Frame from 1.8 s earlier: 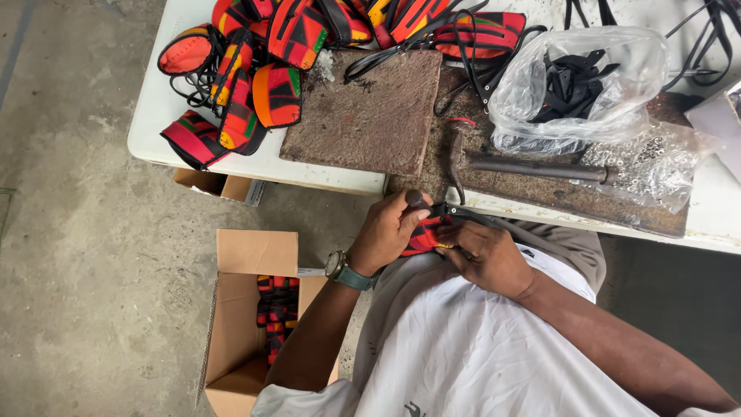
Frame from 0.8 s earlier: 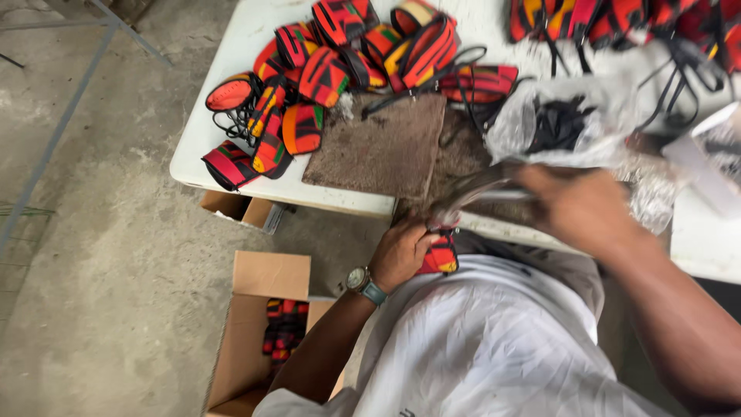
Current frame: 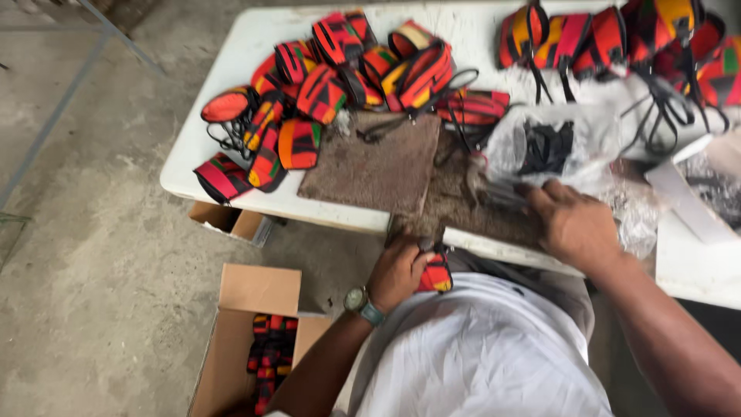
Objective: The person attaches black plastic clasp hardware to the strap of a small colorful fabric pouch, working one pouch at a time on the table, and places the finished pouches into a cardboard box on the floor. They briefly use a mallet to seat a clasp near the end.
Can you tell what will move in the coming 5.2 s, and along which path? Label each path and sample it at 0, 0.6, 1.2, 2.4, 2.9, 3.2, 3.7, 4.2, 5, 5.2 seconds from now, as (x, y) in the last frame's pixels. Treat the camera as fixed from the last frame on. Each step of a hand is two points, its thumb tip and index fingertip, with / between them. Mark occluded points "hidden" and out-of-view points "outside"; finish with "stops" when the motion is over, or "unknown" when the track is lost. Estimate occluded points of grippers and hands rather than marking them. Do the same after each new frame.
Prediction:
colorful pouch with black wrist strap: (433, 273) (436, 271) (431, 265) hidden (433, 260) (428, 269) (403, 277) (390, 251) (373, 218) (373, 218)
metal rivet punch: (425, 246) (420, 239) (414, 237) hidden (428, 240) (409, 233) (385, 212) (399, 213) (320, 234) (321, 231)
metal claw hammer: (521, 197) (517, 210) (494, 197) stops
left hand: (432, 256)/(426, 247) (437, 253)/(438, 231) (428, 244)/(425, 240) (452, 224)/(450, 220) (439, 254)/(438, 243) (422, 244)/(423, 234) (397, 215)/(397, 210) (405, 212)/(407, 210) (321, 219)/(327, 217) (321, 216)/(328, 216)
right hand: (529, 214)/(521, 191) (486, 221)/(472, 207) (448, 262)/(461, 227) (431, 228)/(438, 216) (439, 226)/(444, 217) (446, 273)/(454, 236) (425, 277)/(425, 233) (412, 246)/(413, 238) (336, 229)/(315, 210) (325, 224)/(304, 210)

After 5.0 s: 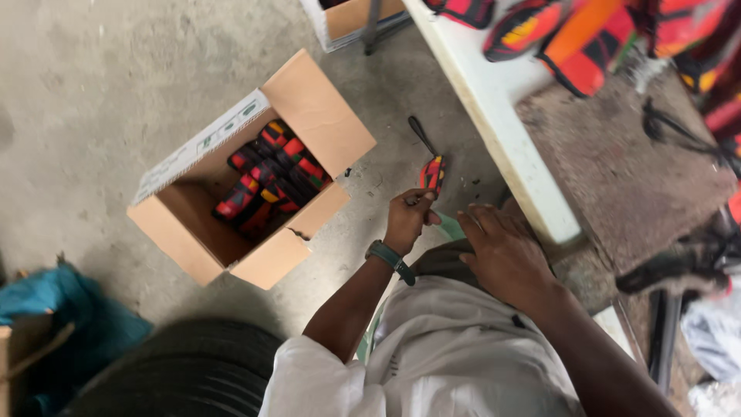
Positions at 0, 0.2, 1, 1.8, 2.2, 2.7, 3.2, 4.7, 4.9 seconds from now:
colorful pouch with black wrist strap: (432, 175) (432, 175) (432, 175) (424, 163) (411, 136) (574, 154) (637, 215) (478, 293) (478, 271)
metal rivet punch: (415, 200) (411, 187) hidden hidden hidden hidden hidden (576, 245) (580, 194)
left hand: (433, 191)/(437, 191) (428, 176)/(432, 179) (452, 160)/(431, 156) (448, 179)/(437, 149) (434, 198)/(432, 148) (552, 243)/(625, 217) (581, 288)/(608, 279) (569, 245)/(581, 237) (587, 208)/(594, 191)
right hand: (461, 258)/(460, 211) (448, 226)/(440, 184) (446, 157)/(447, 115) (457, 174)/(459, 131) (483, 175)/(489, 123) (645, 292)/outside (677, 338)/outside (540, 345)/(557, 338) (538, 314)/(555, 308)

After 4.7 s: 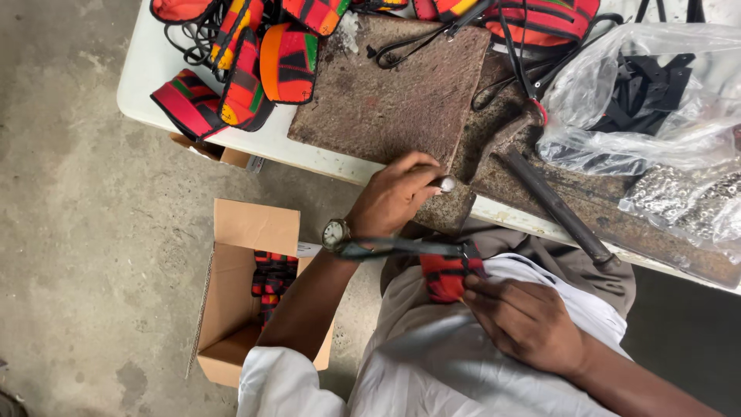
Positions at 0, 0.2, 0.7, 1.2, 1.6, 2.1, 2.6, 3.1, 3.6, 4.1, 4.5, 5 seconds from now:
colorful pouch with black wrist strap: (449, 275) (442, 253) (454, 227) (429, 223) (415, 221) (435, 228) (441, 228) (437, 219) (437, 213) (444, 213) (441, 214) (450, 218)
metal rivet punch: (442, 183) (391, 148) (436, 213) (473, 267) (465, 234) (431, 260) (430, 256) (432, 238) (434, 220) (437, 200) (427, 177) (439, 182)
left hand: (436, 188)/(438, 173) (408, 152)/(400, 134) (448, 229)/(442, 209) (473, 269)/(468, 247) (473, 244)/(470, 228) (424, 265)/(432, 242) (437, 255)/(449, 229) (440, 238)/(444, 216) (433, 241)/(441, 219) (436, 216)/(440, 197) (443, 192)/(438, 174) (456, 197)/(452, 183)
right hand: (473, 306)/(470, 292) (463, 272)/(459, 259) (450, 283)/(432, 261) (451, 284)/(439, 260) (455, 276)/(447, 266) (447, 260)/(449, 244) (495, 243)/(500, 222) (440, 293)/(428, 273) (454, 247)/(451, 229) (462, 246)/(446, 227) (455, 245)/(442, 221) (458, 246)/(440, 220)

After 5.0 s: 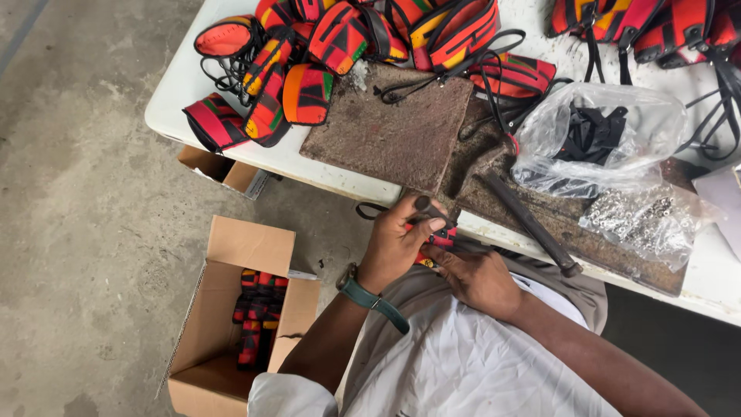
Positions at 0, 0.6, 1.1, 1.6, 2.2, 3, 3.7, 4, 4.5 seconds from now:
colorful pouch with black wrist strap: (434, 244) (437, 247) (442, 245) (442, 242) (444, 245) (440, 249) outside outside outside
metal rivet punch: (425, 208) (441, 223) (443, 223) (443, 221) (443, 222) (426, 219) (413, 132) (483, 132) hidden
metal claw hammer: (521, 215) (521, 215) (528, 201) (563, 164) (540, 182) (641, 189) stops
left hand: (440, 222)/(436, 211) (441, 234)/(443, 223) (443, 237)/(441, 226) (444, 231)/(445, 222) (447, 228)/(451, 218) (437, 225)/(433, 215) (425, 135)/(420, 137) (498, 135)/(480, 139) (513, 128)/(490, 124)
right hand: (440, 273)/(425, 246) (472, 255)/(482, 218) (515, 214)/(523, 189) (542, 195)/(549, 174) (538, 214)/(534, 179) (435, 274)/(455, 215) outside outside outside

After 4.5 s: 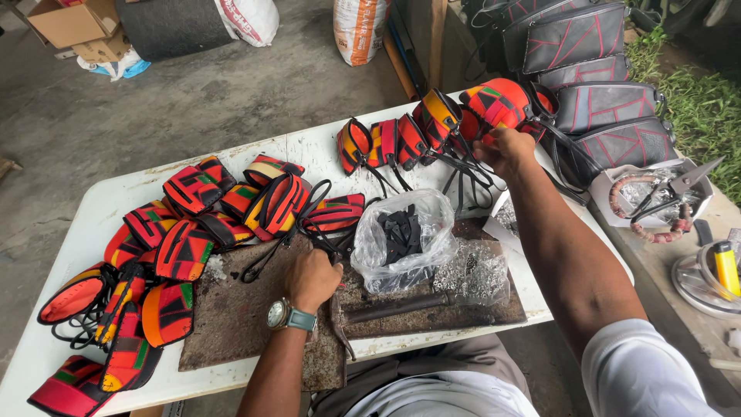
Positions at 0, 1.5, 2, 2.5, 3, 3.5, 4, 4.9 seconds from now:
red and orange zip pouch: (285, 205) (371, 214) (378, 256) (395, 262) (380, 288) (380, 286) (374, 284) (384, 284)
clear plastic bag of silver rivets: (472, 273) (472, 273) (472, 273) (472, 273) (444, 270) (454, 264) stops
left hand: (348, 259)/(330, 263) (334, 237)/(339, 227) (366, 263)/(339, 235) (408, 278)/(405, 262) (364, 296)/(350, 279) (375, 294)/(356, 273) (374, 282)/(353, 258) (381, 278)/(375, 263)
right hand: (483, 109)/(480, 115) (395, 266)/(394, 229) (385, 285)/(393, 230) (412, 269)/(410, 272) (452, 267)/(449, 251) (465, 259)/(463, 249) (467, 251)/(468, 248) (461, 253)/(464, 246)

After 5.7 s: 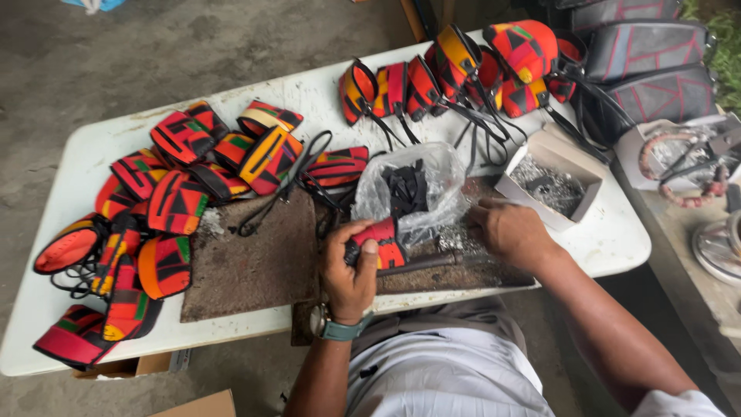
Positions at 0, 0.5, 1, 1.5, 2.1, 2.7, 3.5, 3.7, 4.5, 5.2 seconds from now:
red and orange zip pouch: (377, 244) (377, 236) (413, 226) (428, 233) (428, 230) (414, 228) (380, 240) (376, 244) (370, 244) (388, 233)
left hand: (371, 241)/(362, 225) (371, 231)/(363, 215) (406, 216)/(397, 199) (425, 220)/(405, 198) (426, 219)/(418, 203) (425, 232)/(398, 192) (380, 229)/(369, 219) (376, 230)/(363, 218) (367, 234)/(361, 223) (382, 225)/(374, 212)
right hand: (470, 230)/(471, 219) (485, 212)/(478, 206) (457, 212)/(470, 203) (445, 225)/(473, 215) (449, 232)/(470, 211) (430, 233)/(453, 229) (471, 221)/(473, 218) (466, 224)/(471, 219) (479, 225)/(475, 222) (431, 226)/(429, 221)

